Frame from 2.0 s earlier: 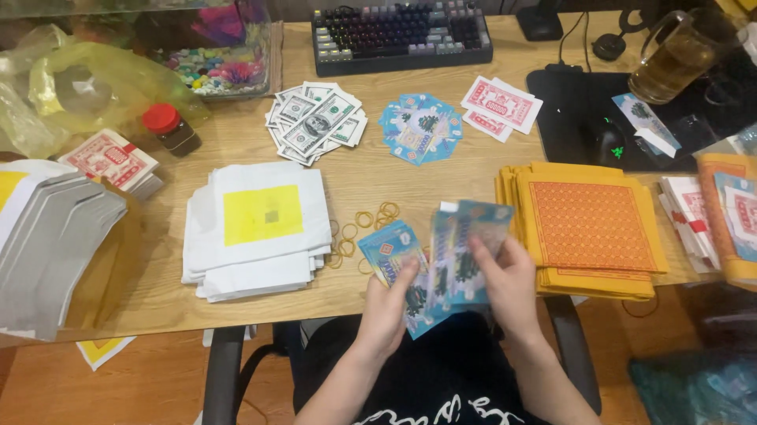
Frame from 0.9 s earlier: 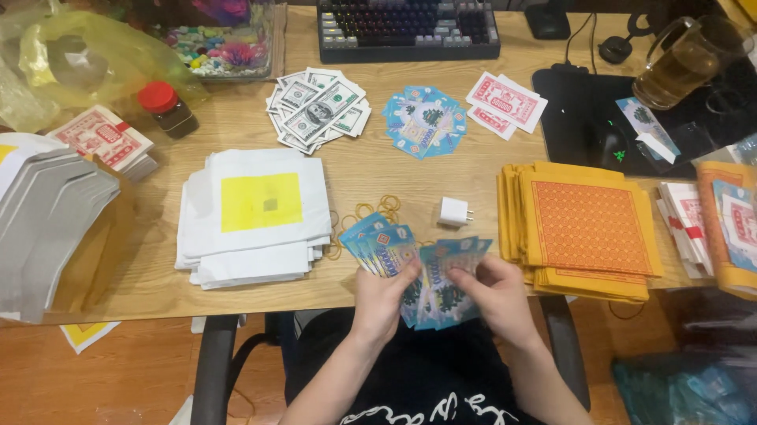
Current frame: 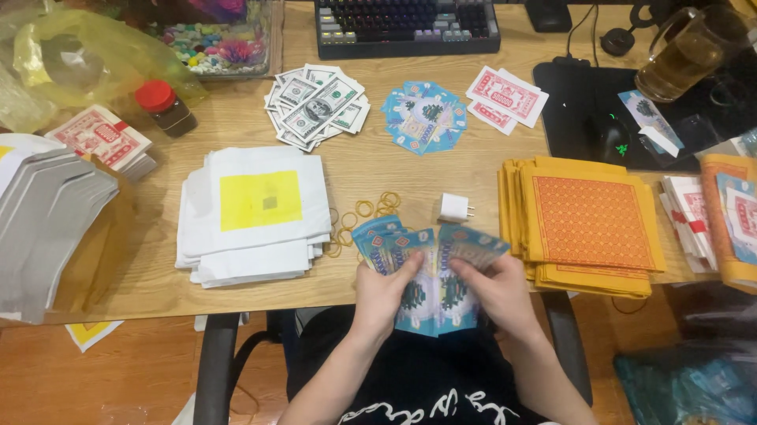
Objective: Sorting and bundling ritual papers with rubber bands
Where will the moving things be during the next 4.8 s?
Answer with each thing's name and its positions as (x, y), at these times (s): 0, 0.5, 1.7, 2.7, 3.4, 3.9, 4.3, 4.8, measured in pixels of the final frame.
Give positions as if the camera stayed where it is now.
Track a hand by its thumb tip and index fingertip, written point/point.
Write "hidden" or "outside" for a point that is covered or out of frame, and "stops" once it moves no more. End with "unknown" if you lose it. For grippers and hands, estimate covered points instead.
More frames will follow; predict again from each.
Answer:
stack of blue ritual banknotes: (393, 260) (397, 258) (417, 276) (349, 249) (379, 258) (374, 258) (380, 249) (384, 258)
small batch of blue ritual banknotes: (461, 274) (458, 261) (491, 267) (438, 108) (423, 115) stops
left hand: (426, 251)/(412, 248) (419, 246)/(418, 242) (439, 275)/(439, 259) (361, 231)/(361, 217) (389, 237)/(389, 229) (408, 250)/(395, 239) (406, 242)/(406, 230) (430, 263)/(416, 245)
right hand: (438, 264)/(443, 251) (463, 242)/(455, 241) (483, 281)/(479, 237) (471, 118)/(477, 116) (391, 266)/(392, 225) (425, 262)/(431, 250) (432, 253)/(439, 246) (423, 269)/(431, 251)

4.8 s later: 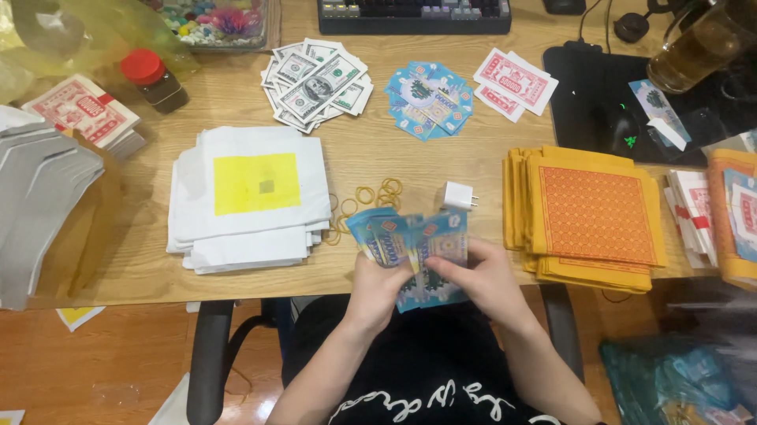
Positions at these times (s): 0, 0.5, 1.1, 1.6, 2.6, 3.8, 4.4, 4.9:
stack of blue ritual banknotes: (383, 248) (394, 251) (403, 255) (403, 263) (417, 270) (377, 237) (372, 246) (394, 255)
small batch of blue ritual banknotes: (438, 257) (451, 254) (486, 240) (490, 249) (491, 255) (428, 106) stops
small batch of blue ritual banknotes: hidden hidden hidden hidden hidden hidden (452, 230) (441, 251)
left hand: (431, 254)/(416, 235) (415, 230)/(416, 234) (440, 263)/(432, 241) (427, 254)/(432, 242) (434, 267)/(432, 251) (392, 224)/(397, 221) (388, 229)/(392, 222) (427, 247)/(422, 241)
right hand: (424, 260)/(432, 242) (428, 251)/(442, 223) (491, 232)/(495, 206) (486, 244)/(467, 212) (467, 264)/(466, 216) (476, 73)/(486, 64) (454, 217)/(451, 221) (430, 243)/(431, 233)

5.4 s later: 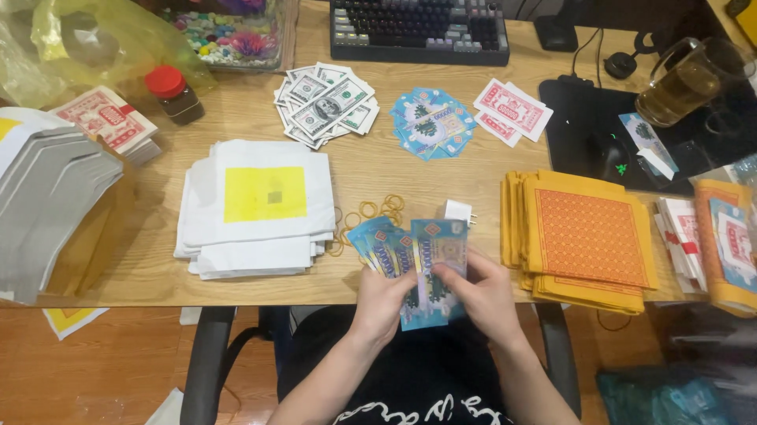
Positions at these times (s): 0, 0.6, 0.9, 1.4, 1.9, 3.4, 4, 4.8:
stack of blue ritual banknotes: (386, 260) (397, 264) (403, 265) (410, 276) (418, 280) (401, 264) (382, 254) (384, 258)
small batch of blue ritual banknotes: (438, 269) (443, 276) (465, 254) (515, 252) (504, 277) (438, 123) stops
small batch of blue ritual banknotes: hidden hidden hidden hidden hidden hidden (432, 268) (432, 285)
left hand: (429, 262)/(415, 244) (443, 273)/(428, 259) (435, 253)/(432, 251) (439, 262)/(439, 257) (431, 269)/(440, 262) (403, 239)/(411, 237) (417, 256)/(408, 241) (433, 267)/(416, 241)
right hand: (432, 268)/(438, 252) (434, 271)/(441, 253) (461, 242)/(463, 235) (503, 247)/(474, 245) (463, 275)/(453, 265) (406, 262)/(407, 232) (429, 264)/(435, 241) (429, 273)/(441, 254)

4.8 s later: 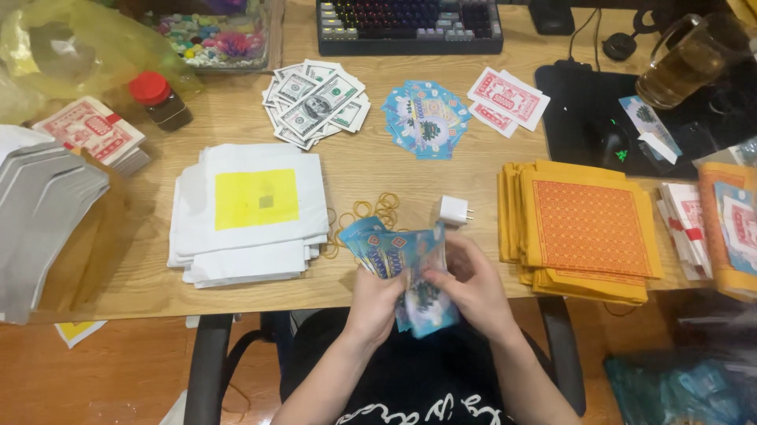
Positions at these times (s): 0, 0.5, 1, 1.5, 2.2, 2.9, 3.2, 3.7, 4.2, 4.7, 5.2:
stack of blue ritual banknotes: (378, 257) (387, 269) (379, 257) (392, 266) (416, 277) (365, 256) (375, 259) (384, 252) (391, 261) (393, 262) (400, 263)
small batch of blue ritual banknotes: (427, 283) (463, 280) (433, 281) (457, 277) (506, 266) (456, 139) (434, 111) (432, 120) stops
small batch of blue ritual banknotes: hidden hidden hidden hidden hidden hidden hidden (415, 252) (466, 274) (437, 280) (498, 253)
left hand: (428, 265)/(411, 239) (415, 257)/(404, 246) (433, 273)/(420, 249) (430, 257)/(422, 254) (441, 269)/(444, 254) (377, 234)/(378, 224) (395, 234)/(391, 226) (400, 242)/(402, 235) (417, 256)/(419, 251) (445, 276)/(437, 258) (428, 263)/(429, 249)
right hand: (424, 271)/(436, 251) (454, 270)/(471, 246) (423, 288)/(431, 247) (432, 271)/(442, 251) (478, 262)/(474, 241) (486, 135)/(489, 122) (462, 100)/(466, 88) (409, 262)/(408, 227) (473, 265)/(463, 257) (439, 275)/(448, 242) (502, 247)/(514, 225)

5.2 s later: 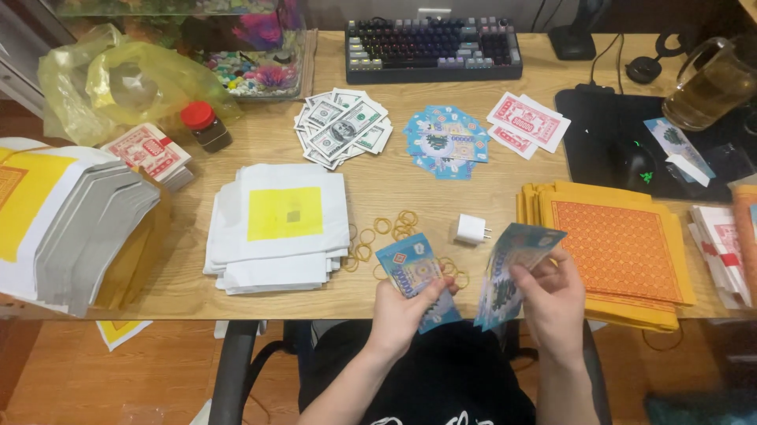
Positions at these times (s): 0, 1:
small batch of blue ritual banknotes: (515, 274) (473, 304)
right hand: (519, 268)/(531, 247) (464, 293)/(480, 291)

